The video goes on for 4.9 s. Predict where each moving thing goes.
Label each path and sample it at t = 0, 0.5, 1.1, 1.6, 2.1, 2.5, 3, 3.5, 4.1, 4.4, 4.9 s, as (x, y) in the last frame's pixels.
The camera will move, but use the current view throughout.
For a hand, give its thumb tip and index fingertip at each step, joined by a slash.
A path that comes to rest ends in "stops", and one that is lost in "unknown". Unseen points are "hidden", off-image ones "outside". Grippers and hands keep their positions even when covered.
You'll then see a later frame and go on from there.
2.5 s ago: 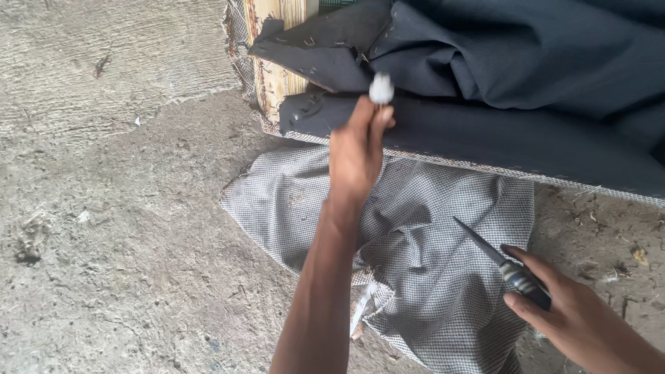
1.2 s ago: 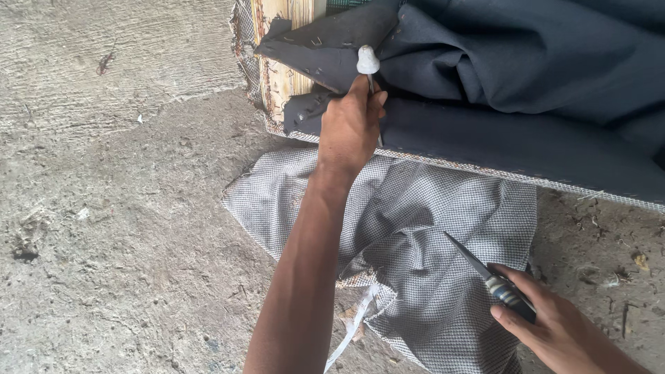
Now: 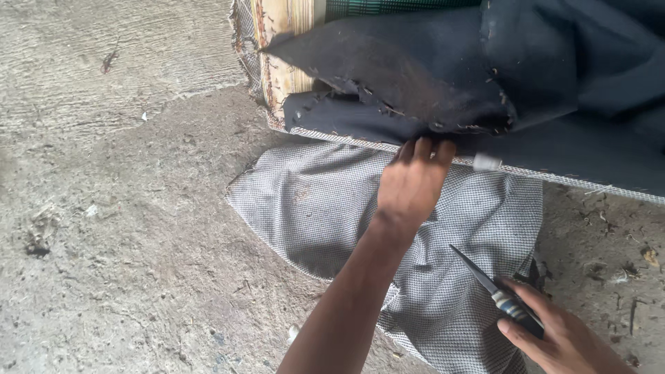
white-handled screwdriver: (455, 159) (343, 64) (357, 64) (356, 47) (355, 50) (353, 46) (354, 50) (338, 108) (415, 117) (425, 111) (460, 87)
needle-nose pliers with blue-grey handles: (504, 301) (508, 270) (453, 147) (444, 126) (447, 98) (437, 107) (472, 137) (592, 330) (545, 337) (528, 345) (532, 347)
black upholstery fabric: (504, 83) (493, 75) (470, 72) (460, 63) (436, 68) (441, 63) (448, 70) (512, 95) stops
left hand: (433, 161)/(440, 149) (356, 81)/(360, 95) (357, 73)/(355, 79) (360, 52)/(356, 58) (358, 49)/(355, 64) (355, 53)/(355, 54) (358, 55)/(356, 56) (350, 109)/(357, 115) (432, 114)/(428, 113) (440, 108)/(436, 106) (467, 92)/(455, 98)
right hand: (511, 337)/(500, 298) (515, 308)/(509, 281) (457, 159)/(460, 172) (462, 140)/(488, 135) (457, 104)/(446, 87) (444, 131)/(471, 112) (504, 141)/(489, 123) (583, 354)/(578, 331) (543, 367)/(541, 345) (528, 372)/(520, 341) outside/(534, 349)

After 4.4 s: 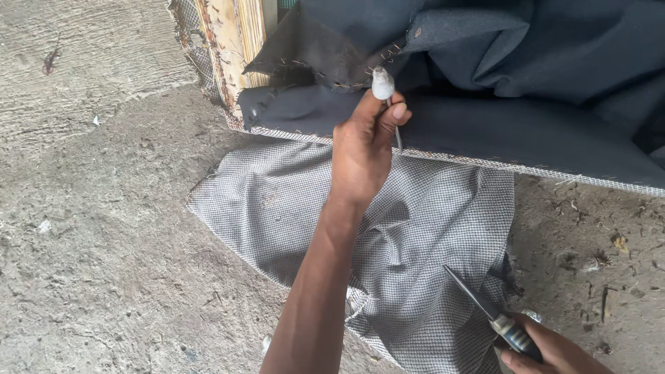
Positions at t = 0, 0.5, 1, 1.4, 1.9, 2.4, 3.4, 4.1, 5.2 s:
white-handled screwdriver: (391, 107) (428, 77) (439, 66) (455, 95) (451, 76) (445, 62) (370, 194) (369, 201) (366, 190)
needle-nose pliers with blue-grey handles: (506, 328) (510, 331) (504, 328) (506, 329) (506, 322) (507, 319) (493, 147) (511, 129) (456, 122)
left hand: (405, 104)/(402, 101) (436, 82)/(424, 88) (449, 79)/(438, 88) (467, 100)/(449, 101) (464, 82)/(442, 94) (457, 66)/(439, 82) (378, 194)/(370, 203) (377, 203)/(369, 216) (378, 183)/(368, 196)
right hand: (506, 355)/(499, 324) (515, 360)/(512, 331) (509, 360)/(508, 326) (512, 365)/(510, 323) (511, 353)/(521, 320) (509, 350)/(509, 313) (512, 158)/(531, 144) (541, 149)/(556, 135) (477, 140)/(508, 128)

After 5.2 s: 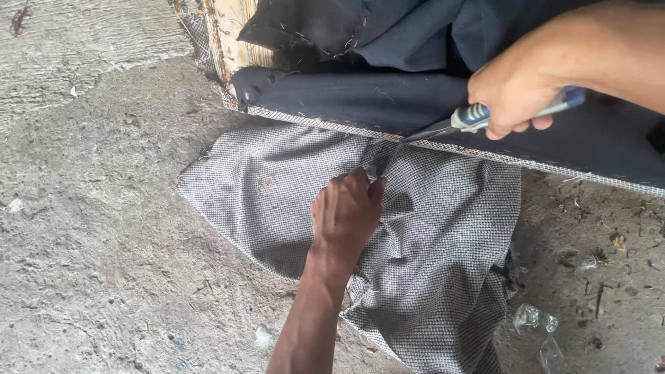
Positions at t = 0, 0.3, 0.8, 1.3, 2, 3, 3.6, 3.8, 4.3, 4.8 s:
white-handled screwdriver: (368, 187) (371, 188) (366, 185) (514, 108) (525, 107) (525, 85) (595, 79) (579, 89) (568, 117) (570, 108)
needle-nose pliers with blue-grey handles: (468, 118) (472, 124) (531, 207) (494, 358) (468, 354) (462, 346) stops
left hand: (381, 180)/(369, 192) (378, 183)/(365, 198) (371, 183)/(365, 193) (537, 110)/(517, 98) (540, 111)/(516, 101) (534, 94)/(514, 92) (610, 89)/(580, 75) (597, 96)/(562, 88) (583, 123)/(552, 121) (581, 115)/(554, 112)
right hand: (488, 138)/(523, 128) (479, 142)/(497, 113) (548, 235)/(557, 229) outside/(510, 362) (473, 369)/(478, 335) (465, 370)/(473, 332) (460, 367)/(466, 338) (457, 368)/(464, 327) stops

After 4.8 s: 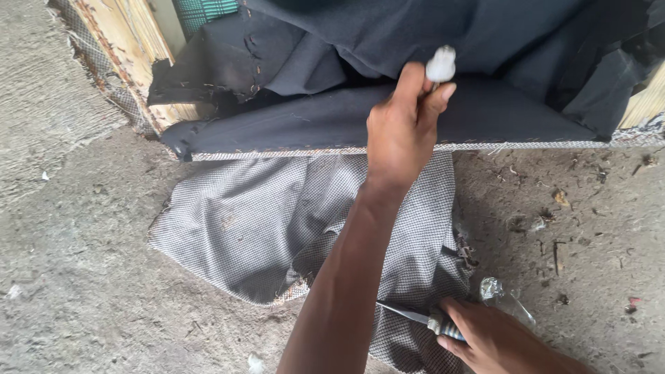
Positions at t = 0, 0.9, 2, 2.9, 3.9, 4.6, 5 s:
white-handled screwdriver: (436, 83) (421, 77) (433, 28) (440, 79) (425, 99) (323, 172) (322, 178)
needle-nose pliers with blue-grey handles: (439, 323) (436, 325) (439, 335) (436, 330) (439, 334) (488, 125) (472, 121)
left hand: (447, 87)/(426, 90) (439, 80)/(429, 82) (452, 2)/(449, 15) (461, 60)/(460, 95) (450, 8)/(444, 29) (323, 113)/(335, 123) (319, 131)/(326, 138)
right hand: (442, 342)/(443, 300) (440, 343)/(439, 306) (439, 349)/(441, 318) (437, 351)/(441, 325) (444, 348)/(448, 328) (533, 134)/(532, 131) (485, 111)/(457, 79)

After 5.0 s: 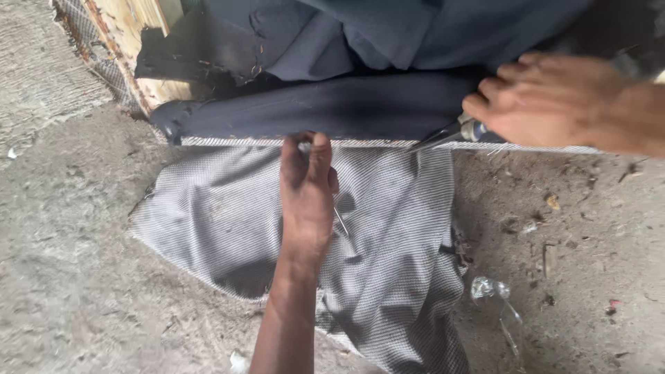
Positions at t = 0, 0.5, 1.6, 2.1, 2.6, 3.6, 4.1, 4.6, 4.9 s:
white-handled screwdriver: (322, 182) (388, 76) (368, 93) (416, 65) (472, 48) (412, 68) (367, 133) (441, 28) (467, 49)
needle-nose pliers with blue-grey handles: (470, 130) (499, 166) (477, 127) (515, 283) (521, 297) (528, 138) (505, 106) (501, 112) (542, 284)
left hand: (321, 134)/(326, 141) (388, 16)/(398, 51) (385, 60)/(394, 102) (424, 8)/(429, 36) (503, 17)/(497, 56) (446, 43)/(426, 110) (387, 111)/(387, 155) outside/(458, 44) outside/(481, 45)
right hand: (483, 120)/(457, 88) (528, 181)/(533, 162) (501, 136)/(467, 101) (512, 309)/(517, 304) (512, 318)/(518, 317) (573, 152)/(572, 150) (542, 123)/(546, 96) (517, 118)/(523, 96) (549, 292)/(575, 283)

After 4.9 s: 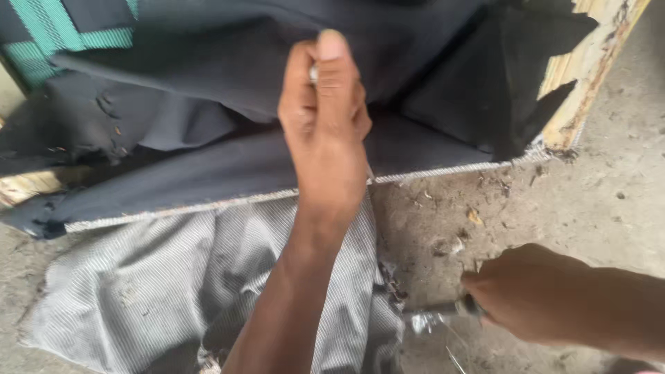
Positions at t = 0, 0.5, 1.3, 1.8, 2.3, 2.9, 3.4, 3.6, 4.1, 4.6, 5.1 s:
white-handled screwdriver: (324, 96) (440, 59) (373, 145) (302, 191) (309, 147) (367, 87) (428, 80) (427, 81) (458, 116) (395, 50) (336, 143)
needle-nose pliers with blue-grey handles: (465, 308) (514, 306) (478, 140) (479, 129) (513, 323) (487, 192) (518, 247) (519, 240) (507, 242) (511, 210) (485, 182)
left hand: (326, 34)/(342, 88) (471, 41)/(466, 72) (411, 128)/(395, 149) (389, 164)/(369, 135) (382, 120)/(371, 115) (407, 77)/(387, 93) (460, 71)/(456, 99) (456, 76)/(455, 96) (483, 122)/(474, 146) (422, 35)/(416, 54) (414, 141)/(405, 130)
right hand: (471, 317)/(495, 302) (512, 330)/(521, 325) (508, 160)/(534, 146) (496, 156)/(543, 148) (512, 332)/(524, 337) (488, 217)/(506, 225) (517, 273)/(536, 272) (514, 266)/(531, 265) (496, 267)/(521, 264) (509, 239)/(520, 240) (488, 208)/(502, 202)

